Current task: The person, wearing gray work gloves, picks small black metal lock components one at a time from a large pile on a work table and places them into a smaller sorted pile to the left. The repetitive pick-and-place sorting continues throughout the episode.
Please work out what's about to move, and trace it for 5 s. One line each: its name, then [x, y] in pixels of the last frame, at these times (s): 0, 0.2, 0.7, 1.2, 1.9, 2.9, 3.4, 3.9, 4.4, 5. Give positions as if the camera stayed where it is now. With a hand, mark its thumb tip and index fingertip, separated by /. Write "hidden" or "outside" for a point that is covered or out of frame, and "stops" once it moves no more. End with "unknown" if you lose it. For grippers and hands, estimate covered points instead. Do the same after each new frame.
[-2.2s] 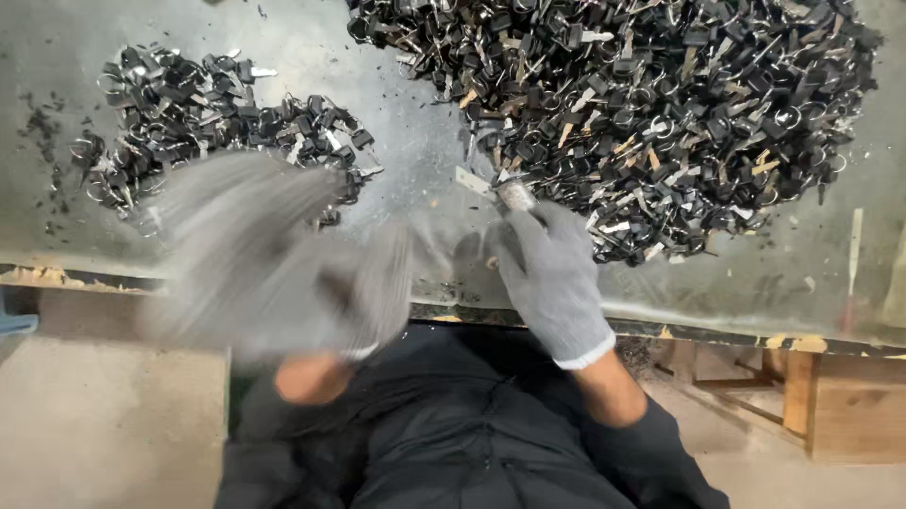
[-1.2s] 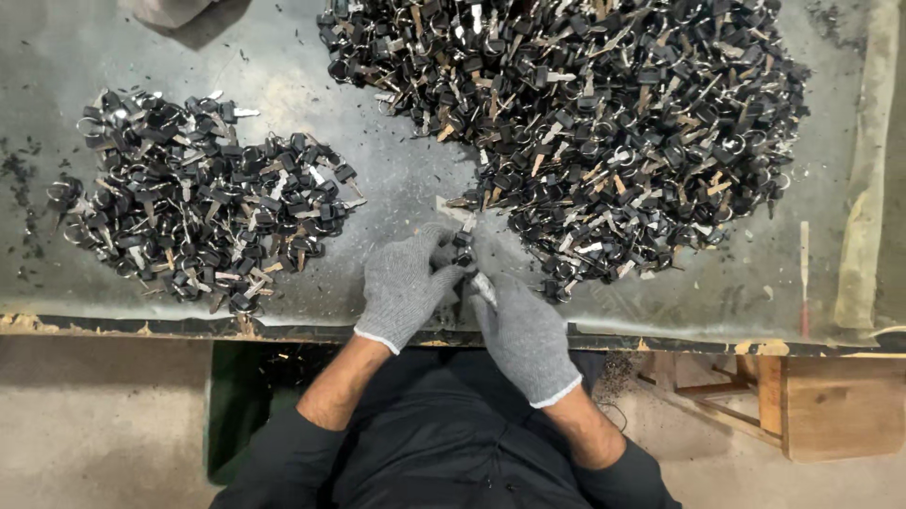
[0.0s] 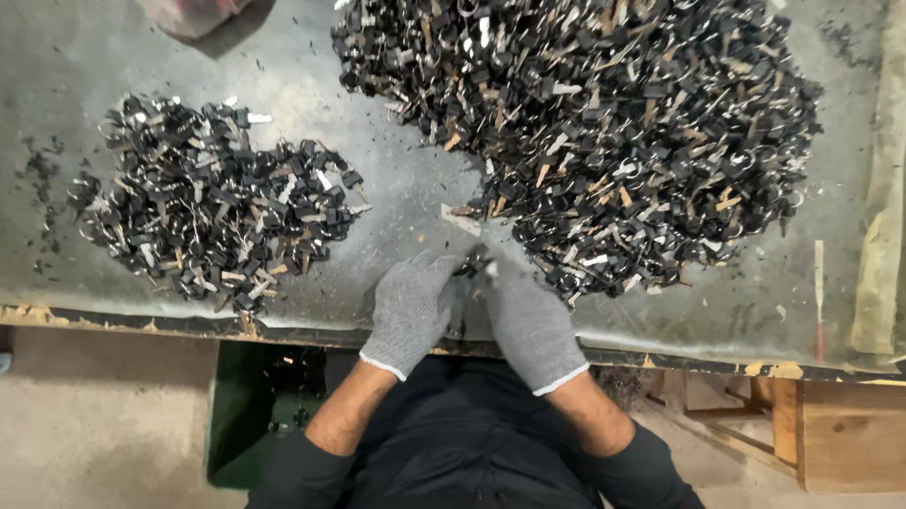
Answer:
small metal trimming knife: [490, 269] [488, 275] [477, 279] [490, 287] [464, 318] [479, 271] [480, 271] [486, 277] [482, 282] [489, 270]
black-headed keys on a ring: hidden hidden hidden hidden hidden [471, 254] [472, 261] [489, 261] [477, 249] [479, 251]
left hand: [454, 285]/[460, 260] [454, 284]/[452, 260] [450, 290]/[467, 257] [458, 287]/[449, 281] [475, 267]/[509, 248] [454, 287]/[461, 270] [463, 282]/[467, 268] [460, 285]/[464, 276] [455, 280]/[461, 251] [458, 286]/[459, 263]
right hand: [491, 295]/[498, 278] [486, 297]/[501, 255] [493, 295]/[497, 249] [489, 307]/[503, 287] [465, 338]/[482, 320] [491, 291]/[496, 259] [503, 283]/[506, 265] [499, 285]/[510, 285] [501, 291]/[498, 255] [485, 292]/[502, 254]

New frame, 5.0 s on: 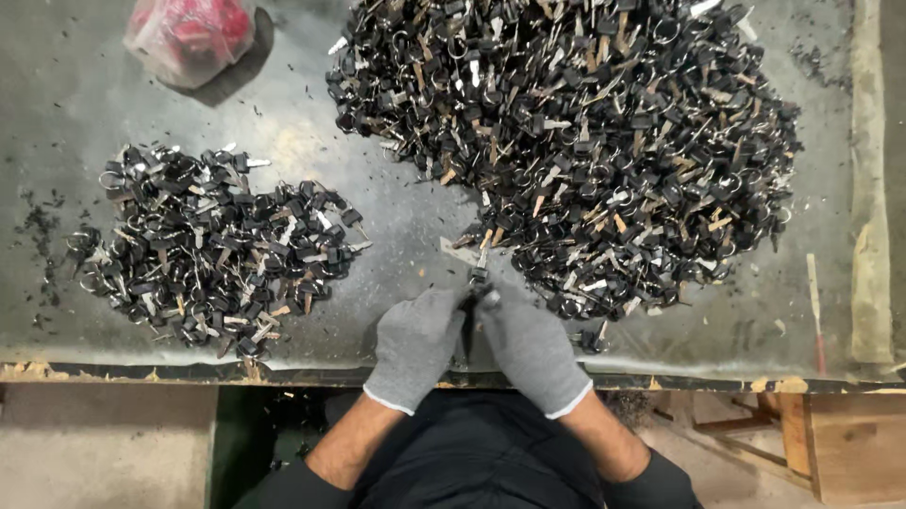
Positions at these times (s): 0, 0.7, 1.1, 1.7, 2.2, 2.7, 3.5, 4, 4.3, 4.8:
small metal trimming knife: [488, 297] [475, 322] [486, 312] [528, 358] [486, 337] [491, 304] [482, 298] [483, 299] [485, 302] [481, 308]
black-headed keys on a ring: [477, 279] [466, 292] [467, 288] [353, 292] stops
left hand: [458, 315]/[459, 292] [455, 326]/[474, 299] [458, 322]/[468, 303] [461, 244]/[461, 207] [472, 300]/[477, 278] [459, 308]/[462, 287] [456, 319]/[466, 294] [459, 317]/[469, 288] [461, 309]/[466, 287] [457, 315]/[467, 282]
right hand: [485, 320]/[500, 280] [479, 329]/[496, 334] [489, 331]/[507, 294] [525, 367]/[529, 352] [504, 359]/[506, 348] [482, 326]/[495, 279] [496, 320]/[501, 310] [495, 314]/[503, 295] [497, 311]/[505, 288] [475, 321]/[487, 304]

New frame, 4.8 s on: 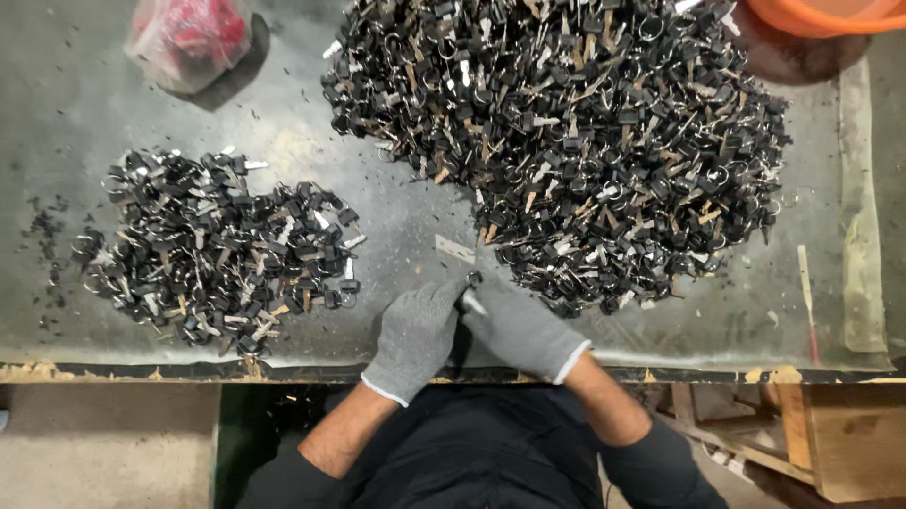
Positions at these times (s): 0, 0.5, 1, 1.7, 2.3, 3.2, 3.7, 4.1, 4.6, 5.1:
small metal trimming knife: [473, 303] [475, 309] [471, 312] [467, 339] [473, 302] [472, 302] [488, 314] [481, 304] [481, 299] [494, 307]
black-headed keys on a ring: hidden hidden hidden hidden [463, 279] [471, 275] [474, 303] [470, 291] hidden hidden
black-headed keys on a ring: hidden hidden hidden hidden hidden hidden hidden hidden [467, 247] [476, 283]
left hand: [449, 310]/[459, 277] [453, 317]/[448, 310] [455, 323]/[451, 322] [457, 301]/[477, 277] [454, 311]/[454, 293] [450, 312]/[464, 282] [453, 317]/[448, 312] [456, 320]/[448, 323] [476, 253]/[468, 235] [475, 299]/[469, 283]
right hand: [468, 316]/[479, 299] [485, 321]/[493, 303] [480, 323]/[493, 314] [470, 362]/[480, 327] [472, 323]/[488, 298] [496, 320]/[492, 283] [490, 334]/[501, 297] [473, 327]/[490, 316] [486, 324]/[495, 308] [495, 329]/[509, 304]

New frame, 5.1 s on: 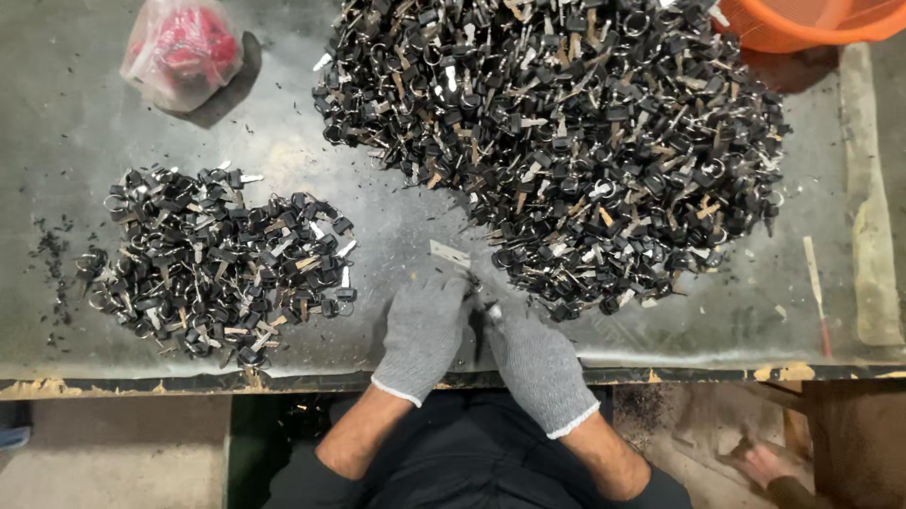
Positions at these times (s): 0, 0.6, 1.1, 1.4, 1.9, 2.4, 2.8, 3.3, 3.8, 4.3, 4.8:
small metal trimming knife: [493, 310] [474, 294] [492, 301] [475, 301] [480, 294] [484, 286] [469, 316] [487, 303] [486, 322] [490, 309] [469, 302]
left hand: [471, 302]/[465, 286] [455, 305]/[456, 292] [453, 309]/[449, 269] [453, 312]/[454, 300] [456, 309]/[453, 286] [450, 310]/[446, 285] [450, 323]/[445, 315] [451, 319]/[449, 310] [449, 320]/[447, 300] [449, 305]/[442, 285] [444, 310]/[446, 294]
right hand: [494, 331]/[507, 306] [492, 306]/[497, 295] [486, 312]/[493, 288] [484, 318]/[493, 292] [471, 311]/[481, 281] [469, 308]/[476, 291] [487, 327]/[491, 303] [479, 318]/[477, 275] [483, 346]/[495, 307] [489, 321]/[503, 295] [469, 324]/[482, 295]

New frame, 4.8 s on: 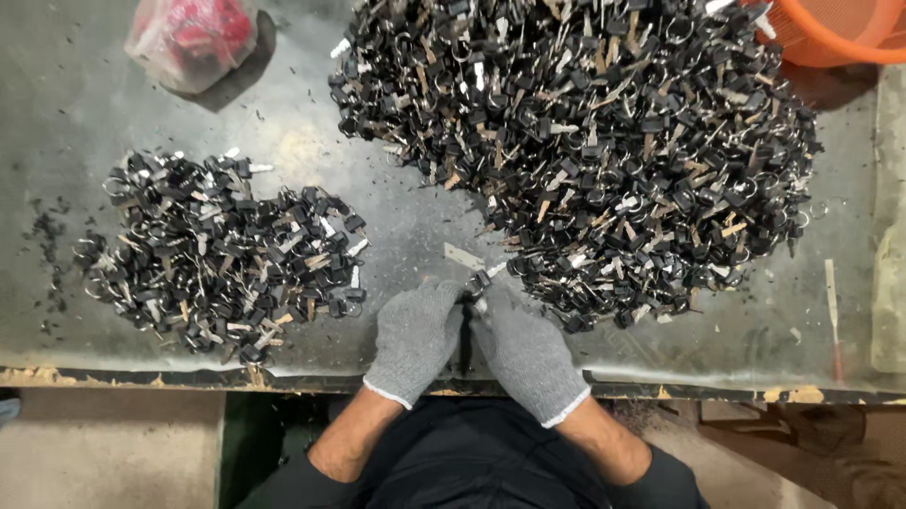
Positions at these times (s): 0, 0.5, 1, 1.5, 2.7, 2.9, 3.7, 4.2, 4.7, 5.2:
small metal trimming knife: [480, 305] [482, 303] [475, 307] [488, 317] [480, 319] [474, 315] [478, 298] [481, 286] [480, 296] [479, 298]
black-headed keys on a ring: hidden hidden hidden hidden hidden [489, 218] [479, 272] [481, 273] [476, 270] [477, 277]
left hand: [455, 313]/[458, 297] [459, 314]/[465, 298] [455, 320]/[470, 289] [459, 320]/[451, 315] [412, 261]/[405, 260] [497, 230]/[489, 207] [455, 307]/[461, 288] [451, 305]/[464, 278] [455, 311]/[462, 288] [454, 312]/[458, 283]
right hand: [479, 328]/[493, 299] [494, 313]/[505, 297] [487, 322]/[495, 295] [483, 333]/[497, 318] [479, 337]/[490, 276] [472, 333]/[496, 277] [478, 313]/[494, 299] [489, 309]/[495, 298] [488, 314]/[500, 302] [485, 311]/[499, 304]

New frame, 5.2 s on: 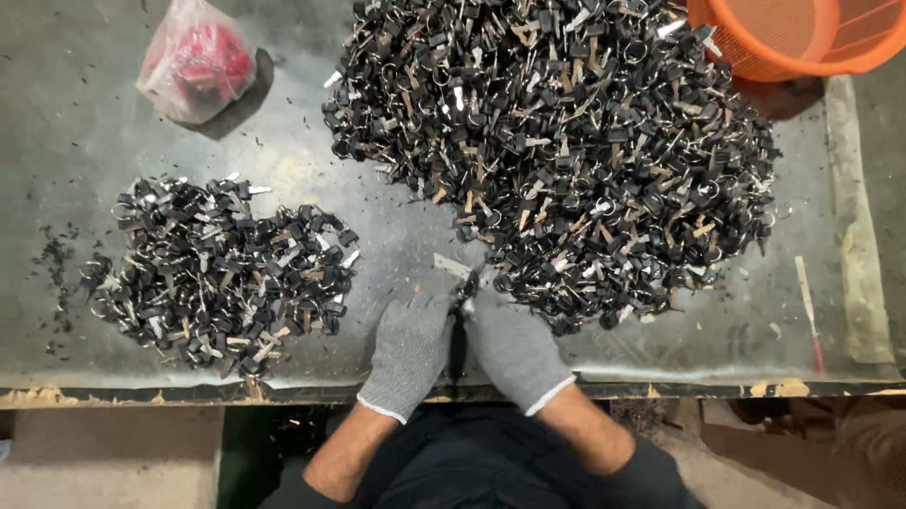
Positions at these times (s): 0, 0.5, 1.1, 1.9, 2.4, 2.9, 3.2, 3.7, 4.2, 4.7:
small metal trimming knife: [469, 307] [460, 319] [467, 330] [460, 314] [477, 336] [473, 340] [478, 342] [474, 315] stops
black-headed keys on a ring: hidden hidden hidden [448, 270] [470, 279] [480, 280] [485, 292] [468, 294] stops
left hand: [445, 321]/[448, 293] [439, 326]/[452, 299] [446, 326]/[439, 322] [452, 290]/[439, 266] [454, 314]/[447, 274] [465, 293]/[465, 266] [482, 298]/[483, 280] [447, 325]/[451, 304] [444, 332]/[451, 306] [446, 325]/[453, 311]
right hand: [475, 319]/[488, 313] [466, 330]/[472, 312] [479, 339]/[490, 330] [466, 323]/[479, 297] [480, 351]/[487, 311] [477, 363]/[482, 311] [482, 360]/[490, 324] [469, 337]/[487, 322] [475, 329]/[489, 320] [480, 325]/[488, 317]

